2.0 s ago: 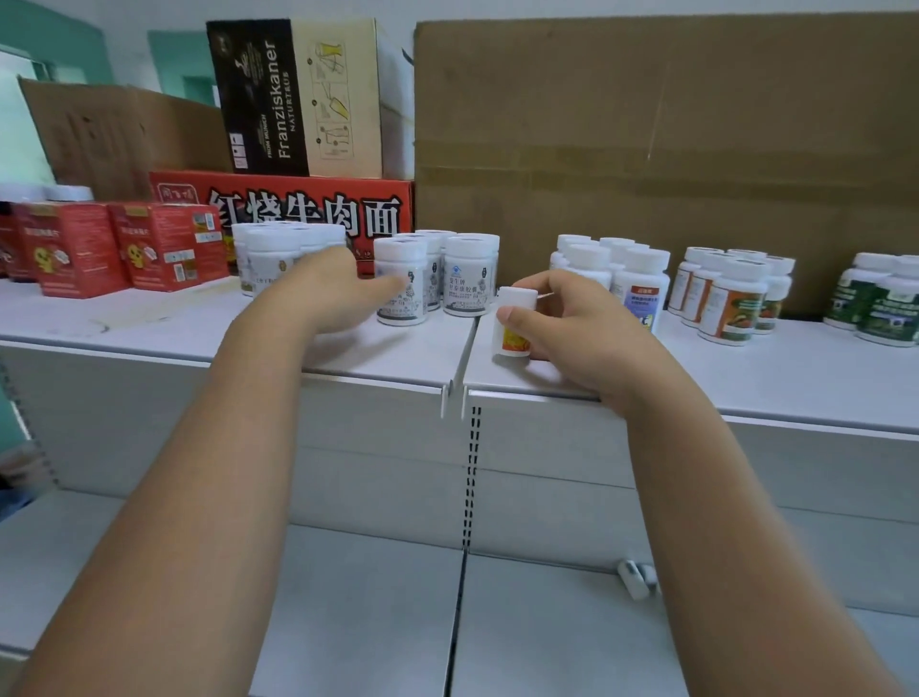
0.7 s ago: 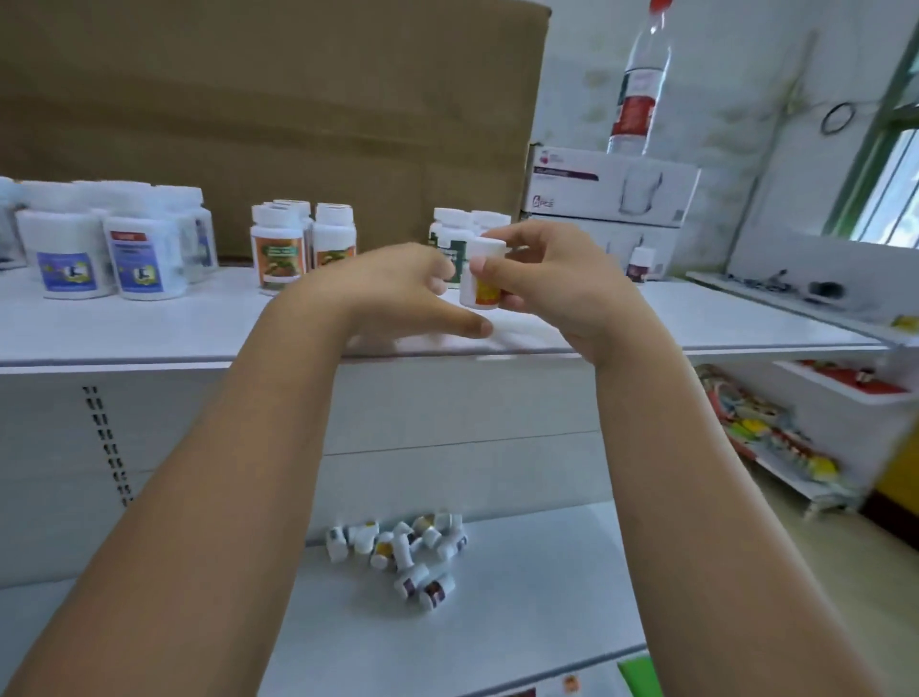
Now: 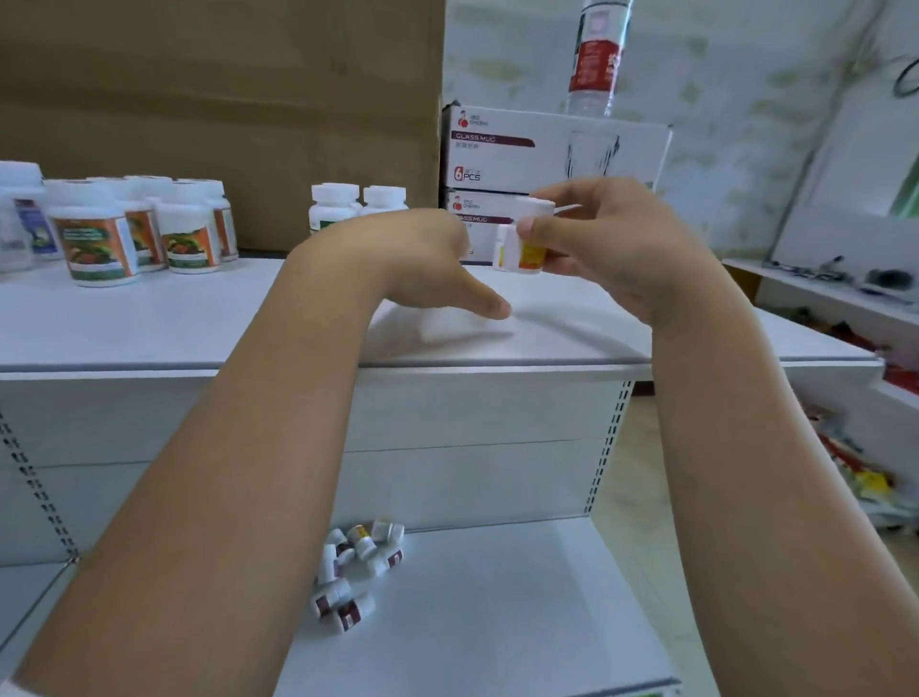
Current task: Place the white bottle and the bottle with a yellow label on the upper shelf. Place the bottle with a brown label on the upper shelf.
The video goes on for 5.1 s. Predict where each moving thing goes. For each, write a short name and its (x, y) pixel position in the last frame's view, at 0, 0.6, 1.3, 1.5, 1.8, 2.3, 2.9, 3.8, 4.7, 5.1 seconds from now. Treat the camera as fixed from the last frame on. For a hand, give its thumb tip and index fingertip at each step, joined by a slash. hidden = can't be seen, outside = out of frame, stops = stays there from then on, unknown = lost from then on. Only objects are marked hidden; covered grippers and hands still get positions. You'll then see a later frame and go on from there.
small white bottle with yellow label: (526, 236) (575, 209) (539, 253) stops
left hand: (510, 305)/(460, 275) (537, 280)/(485, 267) (523, 290)/(480, 279) (522, 286)/(483, 279) (519, 279)/(486, 271) (516, 281)/(475, 270) (522, 277)/(477, 271) (415, 351)/(401, 319) (140, 678)/(154, 624) (289, 620)/(290, 605)
right hand: (518, 227)/(523, 214) (562, 203)/(568, 201) (531, 252)/(536, 246) (528, 252)/(542, 243) (525, 248)/(530, 248) (522, 247)/(535, 243) (554, 264)/(560, 270) (579, 340)/(552, 303) (442, 664)/(449, 602) (367, 618)/(375, 579)

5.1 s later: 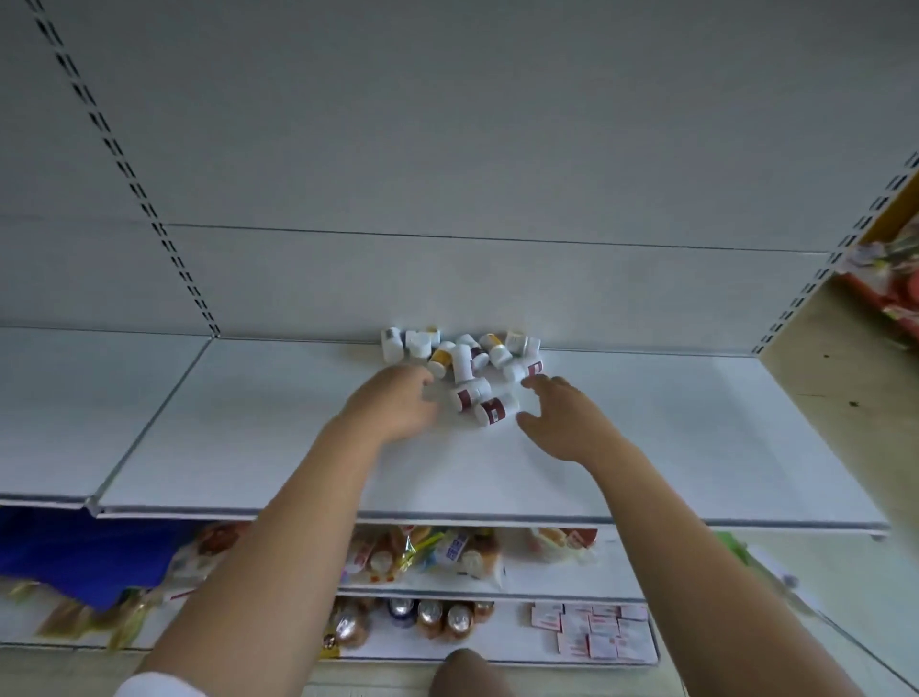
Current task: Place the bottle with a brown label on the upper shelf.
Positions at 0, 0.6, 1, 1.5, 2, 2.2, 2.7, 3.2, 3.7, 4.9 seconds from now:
small white bottle with brown label: (470, 394) (469, 391) (686, 266) hidden outside outside outside outside outside outside
small white bottle with brown label: (495, 410) (543, 392) (918, 263) hidden outside outside outside outside outside outside
left hand: (438, 403)/(434, 392) (483, 381)/(479, 393) (739, 243)/(749, 216) unknown
right hand: (520, 413)/(523, 380) (516, 404)/(530, 383) outside/(906, 193) unknown

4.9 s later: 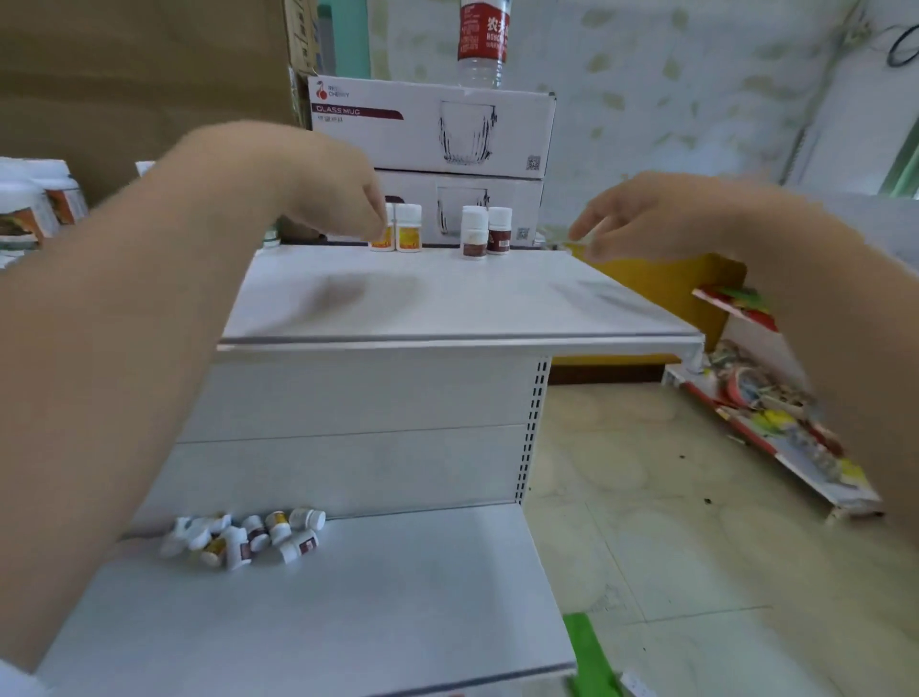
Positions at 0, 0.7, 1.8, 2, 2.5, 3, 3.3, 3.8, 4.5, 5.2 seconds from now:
small white bottle with brown label: (237, 548) (237, 548) (237, 548) (245, 538) (203, 541) (49, 544) (63, 442) (407, 234) (477, 244) (476, 245)
small white bottle with brown label: (299, 546) (299, 546) (299, 546) (292, 545) (295, 530) (215, 563) (273, 494) (562, 223) (531, 224) (509, 236)
left hand: (387, 229)/(388, 233) outside (206, 552)/(199, 554) (256, 532)/(237, 549) (209, 541)/(202, 542) (13, 546)/(32, 499) (18, 422)/(29, 400) (426, 213)/(415, 206) (482, 245)/(478, 225) (486, 237)/(471, 216)
right hand: (583, 251)/(566, 243) (281, 649)/(315, 541) (299, 547)/(297, 520) (296, 561)/(282, 548) (277, 533)/(291, 512) (196, 553)/(174, 532) (242, 470)/(224, 472) (546, 194)/(538, 202) (530, 221)/(523, 211) (507, 252)/(517, 230)

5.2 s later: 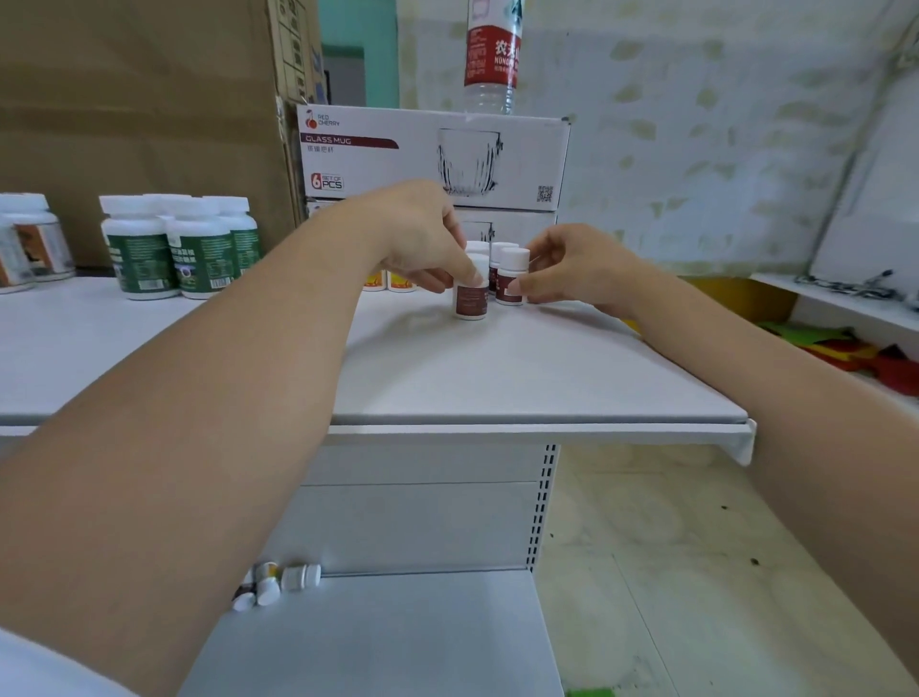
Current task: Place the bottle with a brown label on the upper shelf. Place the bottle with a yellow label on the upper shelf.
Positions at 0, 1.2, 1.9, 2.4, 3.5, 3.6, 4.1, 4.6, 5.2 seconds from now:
small white bottle with yellow label: (137, 594) (137, 594) (137, 594) (137, 594) (125, 611) (100, 619) outside outside outside
small white bottle with yellow label: hidden (198, 599) (198, 599) (198, 599) (185, 599) (184, 599) outside outside (44, 295)
left hand: (480, 280)/(465, 255) (344, 299)/(338, 305) outside outside (133, 609)/(126, 597) (108, 616)/(102, 608) outside outside outside
right hand: (510, 294)/(522, 270) (557, 308)/(525, 294) outside outside (174, 628)/(202, 585) (160, 620)/(186, 596) outside outside (10, 248)/outside

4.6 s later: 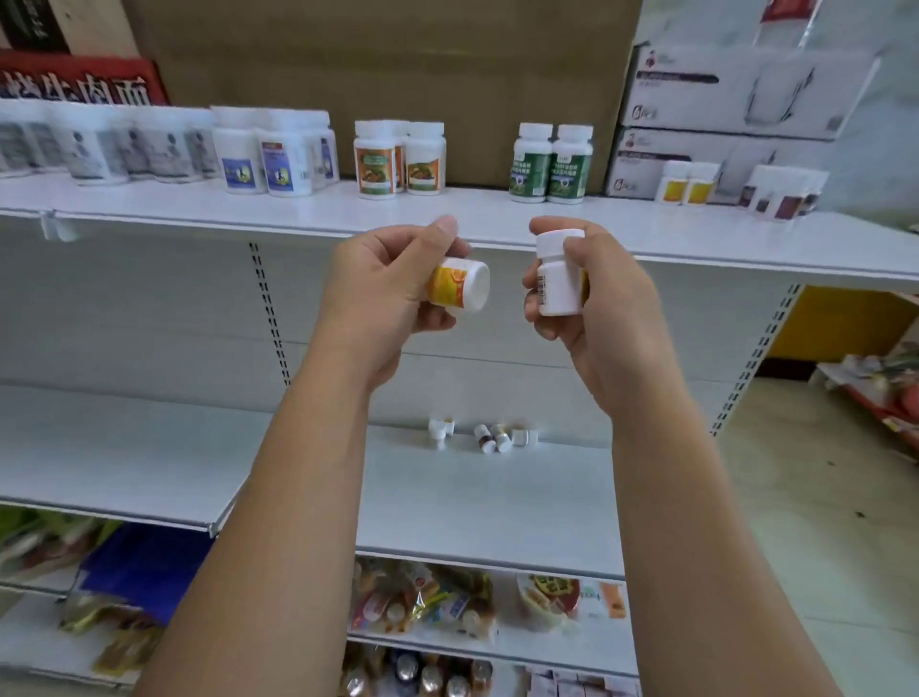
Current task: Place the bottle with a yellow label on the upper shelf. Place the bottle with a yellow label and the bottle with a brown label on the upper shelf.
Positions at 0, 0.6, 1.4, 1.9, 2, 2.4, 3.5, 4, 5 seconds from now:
small white bottle with yellow label: (457, 283) (600, 146) (684, 159) (677, 187) stops
small white bottle with yellow label: (560, 272) (703, 176) (735, 157) (708, 187) stops
left hand: (456, 218)/(468, 255) (631, 123)/(604, 130) (698, 166)/(697, 145) (685, 196)/(677, 182) (679, 197)/(673, 187) (685, 194)/(673, 178) (691, 185)/(679, 179) (680, 185)/(679, 174) (684, 169)/(665, 175)
right hand: (565, 245)/(526, 229) (689, 152)/(686, 155) (721, 154)/(723, 145) (720, 185)/(700, 171) (721, 188)/(701, 170) (716, 177)/(712, 172) (721, 178)/(711, 163) (726, 180)/(714, 163) (780, 167)/(752, 161)

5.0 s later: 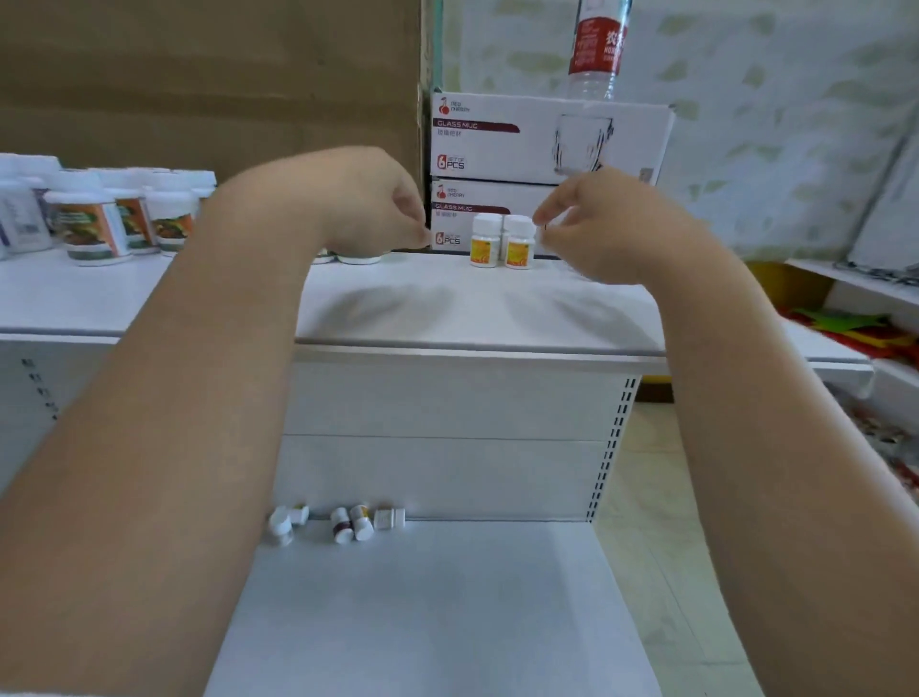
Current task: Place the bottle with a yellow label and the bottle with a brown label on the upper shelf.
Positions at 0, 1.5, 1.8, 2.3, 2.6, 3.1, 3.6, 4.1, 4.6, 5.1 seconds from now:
small white bottle with yellow label: (281, 526) (281, 526) (286, 520) (235, 542) (198, 571) outside (192, 338) (483, 193) (487, 230) (484, 249)
small white bottle with yellow label: (297, 514) (297, 514) (306, 517) (291, 524) (248, 561) (147, 638) (361, 347) (538, 191) (524, 229) (530, 252)
left hand: (437, 227)/(426, 233) (223, 571)/(220, 556) (297, 531)/(284, 510) (236, 530)/(239, 524) (194, 558)/(206, 533) outside (185, 282)/(230, 267) (488, 187)/(491, 169) (491, 228)/(491, 210) (487, 255)/(481, 230)
right hand: (547, 225)/(526, 217) (357, 575)/(371, 548) (313, 529)/(303, 505) (282, 536)/(298, 511) (244, 541)/(229, 556) (162, 560)/(77, 587) (294, 289)/(300, 251) (531, 186)/(528, 170) (516, 223)/(516, 204) (525, 255)/(540, 230)

